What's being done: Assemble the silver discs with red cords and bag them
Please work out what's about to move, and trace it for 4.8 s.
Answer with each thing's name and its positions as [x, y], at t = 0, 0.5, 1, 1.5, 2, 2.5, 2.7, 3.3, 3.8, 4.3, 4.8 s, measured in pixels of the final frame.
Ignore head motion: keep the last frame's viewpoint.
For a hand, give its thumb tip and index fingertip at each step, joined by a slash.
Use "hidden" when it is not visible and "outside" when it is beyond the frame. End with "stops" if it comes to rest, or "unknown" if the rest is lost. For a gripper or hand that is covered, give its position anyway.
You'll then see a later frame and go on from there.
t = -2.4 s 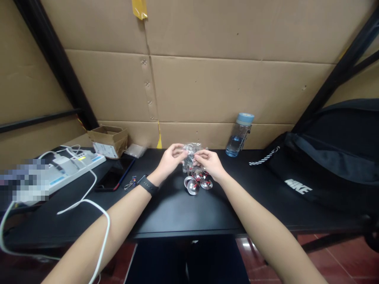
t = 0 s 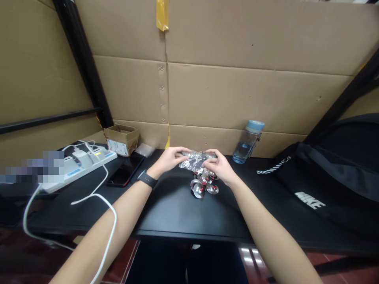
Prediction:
small clear plastic bag: [194, 161] [201, 159] [166, 139] [147, 148] hidden hidden hidden hidden hidden hidden hidden
small clear plastic bag: hidden hidden [187, 154] [187, 154] [187, 154] [187, 159] [185, 159] [182, 160] [194, 160] [199, 158] [203, 156]
silver disc with red cord: hidden hidden [188, 154] [188, 154] [188, 154] [186, 159] [185, 159] [181, 160] [193, 161] [198, 161] [198, 158]
left hand: [190, 159]/[191, 154] [197, 167]/[202, 160] [165, 143]/[169, 141] [145, 157]/[150, 152] [161, 152]/[165, 142] [186, 162]/[188, 152] [186, 163]/[187, 153] [181, 163]/[181, 160] [191, 154]/[187, 158] [198, 156]/[196, 160] [196, 156]/[195, 159]
right hand: [204, 164]/[206, 153] [206, 161]/[209, 154] [209, 156]/[212, 151] [207, 159]/[209, 152] [212, 159]/[212, 152] [212, 160]/[212, 153] [212, 161]/[212, 154] [208, 164]/[207, 160] [199, 166]/[199, 161] [195, 170]/[197, 160] [213, 153]/[216, 156]

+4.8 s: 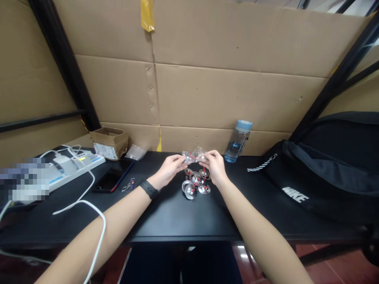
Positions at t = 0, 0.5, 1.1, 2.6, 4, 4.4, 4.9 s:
small clear plastic bag: [193, 156] [190, 156] [187, 155] [187, 168] [137, 151] [138, 152] [140, 152]
silver disc with red cord: [188, 159] [187, 156] [179, 179] stops
left hand: [187, 157]/[186, 160] [182, 157]/[181, 151] [188, 159]/[183, 148] [187, 158]/[188, 161] [133, 142]/[135, 140] [137, 157]/[140, 151] [142, 160]/[143, 148]
right hand: [204, 153]/[207, 156] [197, 166]/[200, 156] [191, 161]/[191, 161] [193, 161]/[191, 163] [197, 160]/[197, 154] [196, 162]/[194, 156] [196, 164]/[194, 158]

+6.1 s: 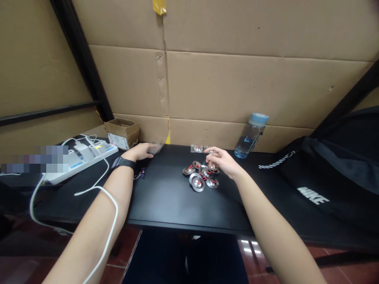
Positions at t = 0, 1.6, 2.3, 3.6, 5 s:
small clear plastic bag: [156, 148] [163, 146] [166, 144] hidden hidden
small clear plastic bag: [207, 149] [207, 149] [208, 149] [217, 152] [205, 151]
silver disc with red cord: hidden [206, 150] [208, 149] [217, 152] [209, 152]
left hand: [152, 157]/[157, 148] [163, 153]/[163, 149] [169, 150]/[165, 149] [179, 145]/[180, 139] [193, 156]/[191, 158]
right hand: [207, 157]/[205, 153] [210, 156]/[209, 154] [210, 154]/[209, 152] [220, 155]/[217, 153] [213, 149]/[211, 149]

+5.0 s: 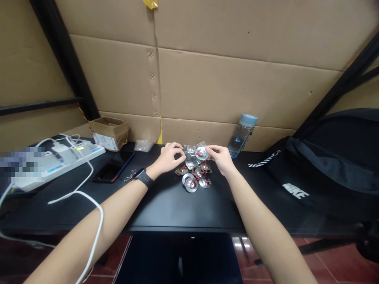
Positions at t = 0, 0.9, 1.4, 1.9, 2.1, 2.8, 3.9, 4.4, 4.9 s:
small clear plastic bag: [198, 151] [191, 152] [190, 157] [190, 154] [191, 155] [162, 133] [150, 145] [151, 143] [149, 141]
silver disc with red cord: [201, 152] [192, 153] [191, 160] hidden hidden hidden hidden hidden hidden
left hand: [185, 156]/[184, 158] [190, 157]/[189, 150] [188, 153]/[187, 152] [178, 150]/[179, 145] [194, 161]/[194, 156] [163, 134]/[166, 133] [146, 152]/[150, 148] [143, 148]/[147, 138] [142, 144]/[145, 135]
right hand: [205, 149]/[203, 149] [195, 158]/[200, 144] [196, 154]/[195, 154] [197, 153]/[202, 156] [196, 152]/[202, 157] [192, 154]/[190, 154] [197, 156]/[195, 155] [195, 154]/[193, 151] [196, 154]/[195, 153]

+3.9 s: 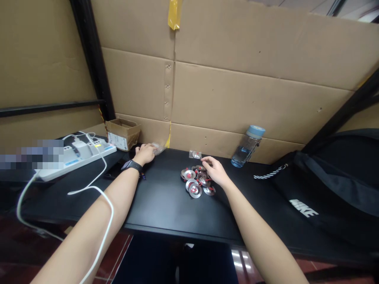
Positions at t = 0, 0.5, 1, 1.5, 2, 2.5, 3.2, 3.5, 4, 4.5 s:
small clear plastic bag: [195, 155] [195, 154] [198, 157] [203, 159] [218, 162] [217, 159] [201, 157] [202, 156] [201, 157] [200, 160]
silver disc with red cord: [196, 155] [196, 154] [199, 157] [203, 159] [218, 162] [216, 161] [200, 158] [201, 159] [200, 160] [200, 163]
left hand: [153, 154]/[158, 151] [151, 150]/[156, 140] [151, 146]/[154, 138] [157, 143]/[161, 137] [167, 146]/[173, 140] [177, 152]/[183, 150] [196, 165]/[201, 154] [197, 167]/[202, 153] [198, 167]/[202, 161] [197, 160]/[198, 161]
right hand: [203, 162]/[201, 161] [201, 161]/[198, 157] [202, 160]/[201, 159] [209, 161]/[207, 157] [216, 165]/[219, 161] [221, 158]/[219, 159] [202, 162]/[203, 156] [202, 163]/[203, 154] [204, 160]/[205, 155] [202, 164]/[203, 158]

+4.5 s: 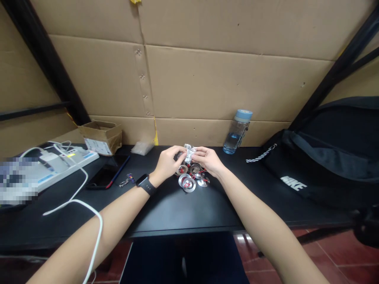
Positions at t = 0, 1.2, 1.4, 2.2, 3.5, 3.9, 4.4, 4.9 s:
small clear plastic bag: [189, 154] [195, 161] [197, 159] [198, 164] [193, 158] [195, 156] [201, 153] [195, 143]
silver disc with red cord: [189, 156] [191, 165] [192, 164] [195, 168] [193, 161] [195, 162] hidden hidden
left hand: [186, 154]/[188, 154] [176, 158]/[179, 156] [176, 158]/[180, 155] [178, 160]/[182, 157] [187, 156]/[188, 154] [190, 162]/[190, 163] [186, 160]/[186, 163] [189, 157]/[184, 152]
right hand: [192, 157]/[193, 150] [198, 153]/[199, 146] [202, 152]/[201, 147] [202, 167]/[202, 164] [196, 157]/[197, 158] [199, 154]/[201, 155] [205, 147]/[207, 149] [206, 142]/[208, 143]

